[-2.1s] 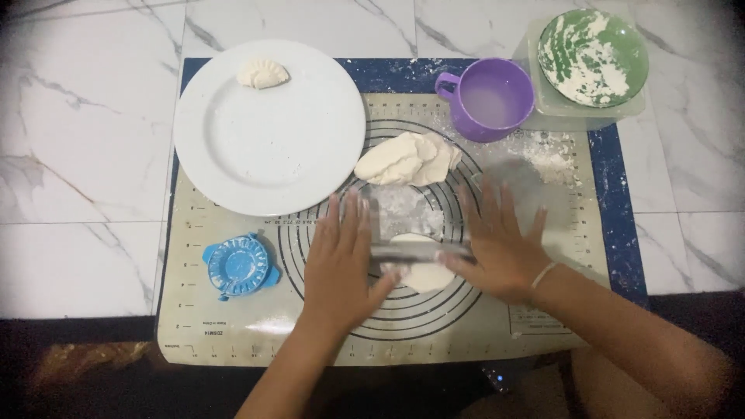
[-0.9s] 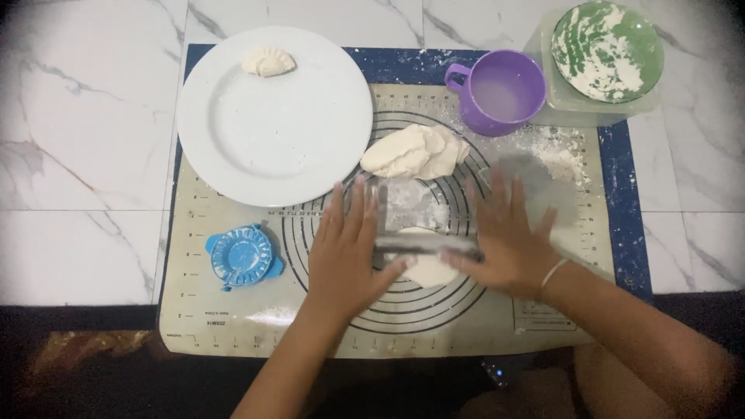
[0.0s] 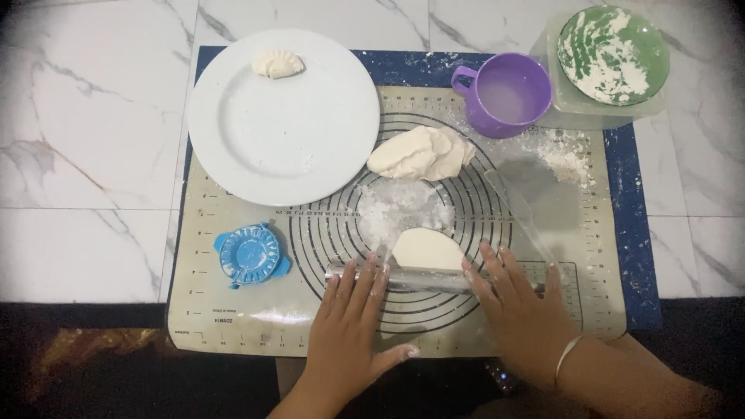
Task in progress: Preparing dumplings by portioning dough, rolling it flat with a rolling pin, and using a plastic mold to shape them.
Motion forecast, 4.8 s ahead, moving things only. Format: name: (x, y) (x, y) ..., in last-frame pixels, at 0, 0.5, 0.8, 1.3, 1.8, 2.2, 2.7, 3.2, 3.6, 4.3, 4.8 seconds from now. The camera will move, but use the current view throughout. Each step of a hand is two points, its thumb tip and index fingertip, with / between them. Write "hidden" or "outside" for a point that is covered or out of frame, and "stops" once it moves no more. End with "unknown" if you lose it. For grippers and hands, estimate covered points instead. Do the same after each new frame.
metal rolling pin: (435, 279) (455, 209) (446, 207) (445, 194) stops
translucent plastic scraper: (518, 221) hidden hidden hidden hidden (546, 241) (532, 232) (514, 259) (510, 266) (479, 269) (465, 266)
left hand: (421, 349)/(381, 270) (445, 313)/(446, 264) (447, 293)/(449, 241) (459, 286)/(445, 232) (463, 284)/(444, 213) (467, 280)/(448, 228) (471, 284)/(449, 227) (400, 248)/(407, 206) (382, 240)/(400, 204) (372, 239)/(400, 203) (346, 239)/(386, 201)
right hand: (493, 330)/(472, 262) (514, 226)/(514, 218) (505, 221)/(495, 201) (520, 232)/(551, 213) (526, 249)/(545, 223) (573, 250)/(576, 258) (559, 238)/(534, 215) (541, 259)/(536, 264) (526, 262)/(544, 279) (495, 262)/(492, 265) (466, 275)/(465, 272)

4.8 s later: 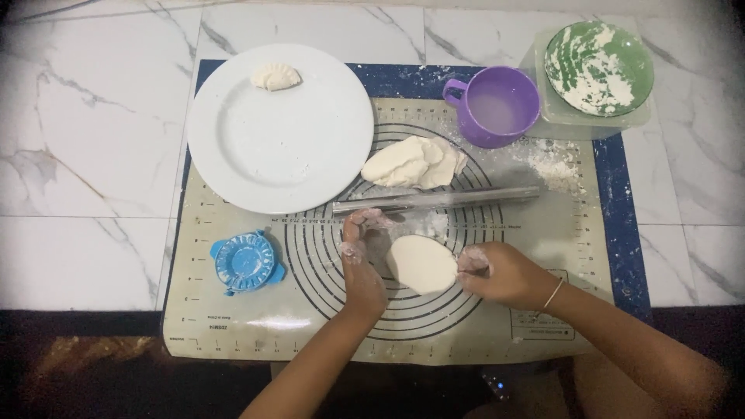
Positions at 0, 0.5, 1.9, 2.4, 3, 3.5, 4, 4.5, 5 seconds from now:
flat oval dough wrapper: (424, 264) (425, 264) (422, 269) (421, 275) (395, 225) (401, 189) (393, 182) (388, 181) (386, 180)
translucent plastic scraper: (459, 271) (471, 270) (462, 255) (461, 241) (461, 294) (382, 298) (463, 269) (457, 283) (496, 249)
left hand: (341, 243)/(379, 207) (339, 236)/(379, 209) (439, 274)/(403, 213) (428, 294)/(398, 237) (363, 215)/(387, 203) (340, 179)/(391, 159) (340, 178)/(384, 152) (338, 179)/(379, 152) (336, 178)/(376, 152)
right hand: (460, 280)/(459, 278) (483, 270)/(488, 281) (471, 253)/(463, 254) (490, 240)/(487, 241) (486, 323)/(477, 313) (386, 314)/(383, 299) (474, 302)/(480, 299) (468, 306)/(469, 297) (504, 278)/(508, 273)

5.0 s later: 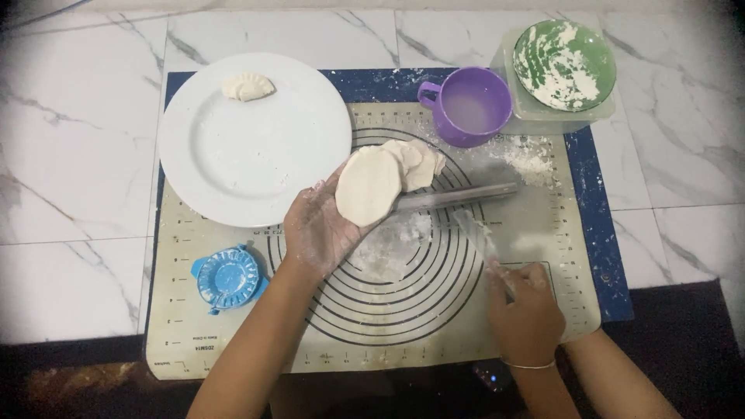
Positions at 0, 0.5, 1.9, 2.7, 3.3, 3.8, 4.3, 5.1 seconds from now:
flat oval dough wrapper: (369, 186) (368, 185) (352, 176) (345, 174) (346, 172) (343, 173) (341, 173) (336, 171)
translucent plastic scraper: (483, 248) (535, 219) (506, 341) (503, 334) (489, 346) (519, 301) (481, 288) (566, 235)
left hand: (319, 186)/(359, 157) (320, 188)/(360, 156) (286, 184)/(336, 144) (288, 181)/(329, 143) (290, 180)/(330, 143) (291, 179)/(328, 144) (289, 182)/(324, 146) (284, 182)/(321, 144)
right hand: (492, 276)/(496, 270) (544, 239)/(549, 248) (537, 355)/(528, 348) (515, 360)/(518, 359) (506, 374)/(505, 369) (534, 332)/(540, 324) (507, 320)/(504, 311) (590, 249)/(590, 246)

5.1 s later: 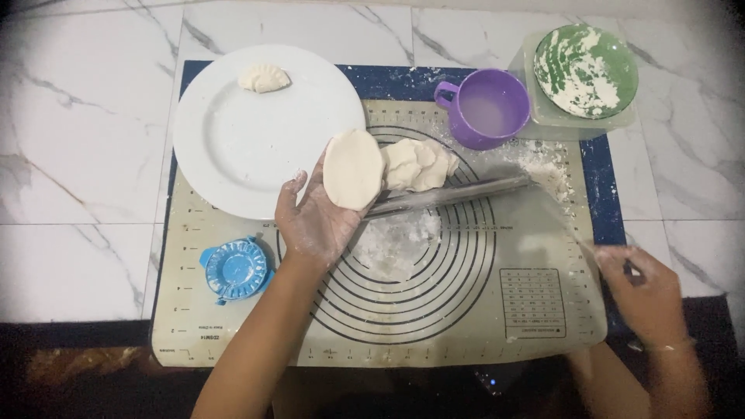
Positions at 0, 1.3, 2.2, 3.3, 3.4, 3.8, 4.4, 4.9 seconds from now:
flat oval dough wrapper: (353, 169) (365, 174) (409, 234) (507, 289) (516, 282) (520, 244) (483, 243) (460, 252)
translucent plastic scraper: (581, 243) (607, 199) (551, 232) stops
blue plastic dumpling mold: (236, 269) (236, 269) (236, 269) (290, 269) (331, 266) (438, 235) (433, 235) (446, 247)
left hand: (301, 177)/(338, 141) (307, 179)/(351, 138) (390, 214)/(411, 209) (336, 286)/(282, 229) (372, 291)/(334, 226) (423, 231)/(426, 217) (417, 222)/(437, 211) (437, 249)/(444, 220)
right hand: (604, 259)/(603, 255) (630, 225)/(629, 218) (430, 226)/(453, 188) (512, 301)/(507, 260) (522, 294)/(509, 251) (530, 251)/(524, 215) (485, 242)/(485, 213) (464, 261)/(462, 225)

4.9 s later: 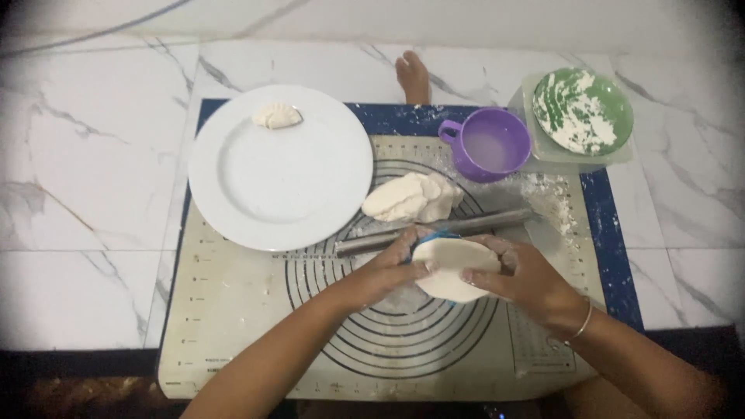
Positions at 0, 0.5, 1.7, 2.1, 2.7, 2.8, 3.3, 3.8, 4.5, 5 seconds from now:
flat oval dough wrapper: (455, 269) (446, 254) (440, 258) (438, 257) (440, 247) stops
blue plastic dumpling mold: (441, 265) (432, 249) (431, 255) (429, 255) (430, 244) stops
left hand: (433, 267)/(438, 238) (435, 254)/(437, 226) (422, 258)/(433, 227) (422, 257)/(433, 227) (429, 245)/(428, 239) (431, 242)/(427, 237) (428, 238)/(425, 237) (434, 251)/(425, 237) (433, 258)/(426, 237) (431, 250)/(426, 236)
right hand: (459, 278)/(456, 242) (449, 267)/(464, 213) (445, 271)/(454, 230) (445, 268)/(452, 222) (439, 246)/(452, 222) (435, 247)/(451, 221) (436, 252)/(452, 223) (434, 254)/(449, 222) (439, 258)/(450, 223) (439, 263)/(449, 223)

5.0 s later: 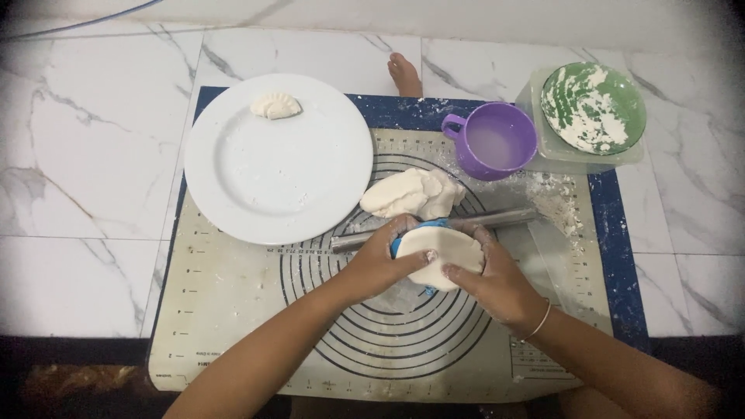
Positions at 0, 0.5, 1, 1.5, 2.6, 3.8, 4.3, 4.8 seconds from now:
right hand: (440, 270)/(451, 228) (435, 260)/(447, 233) (439, 246)/(450, 236) (434, 252)/(460, 229) (439, 277)/(451, 233) (445, 255)/(453, 235) (448, 244)/(457, 231) (451, 252)/(458, 226)

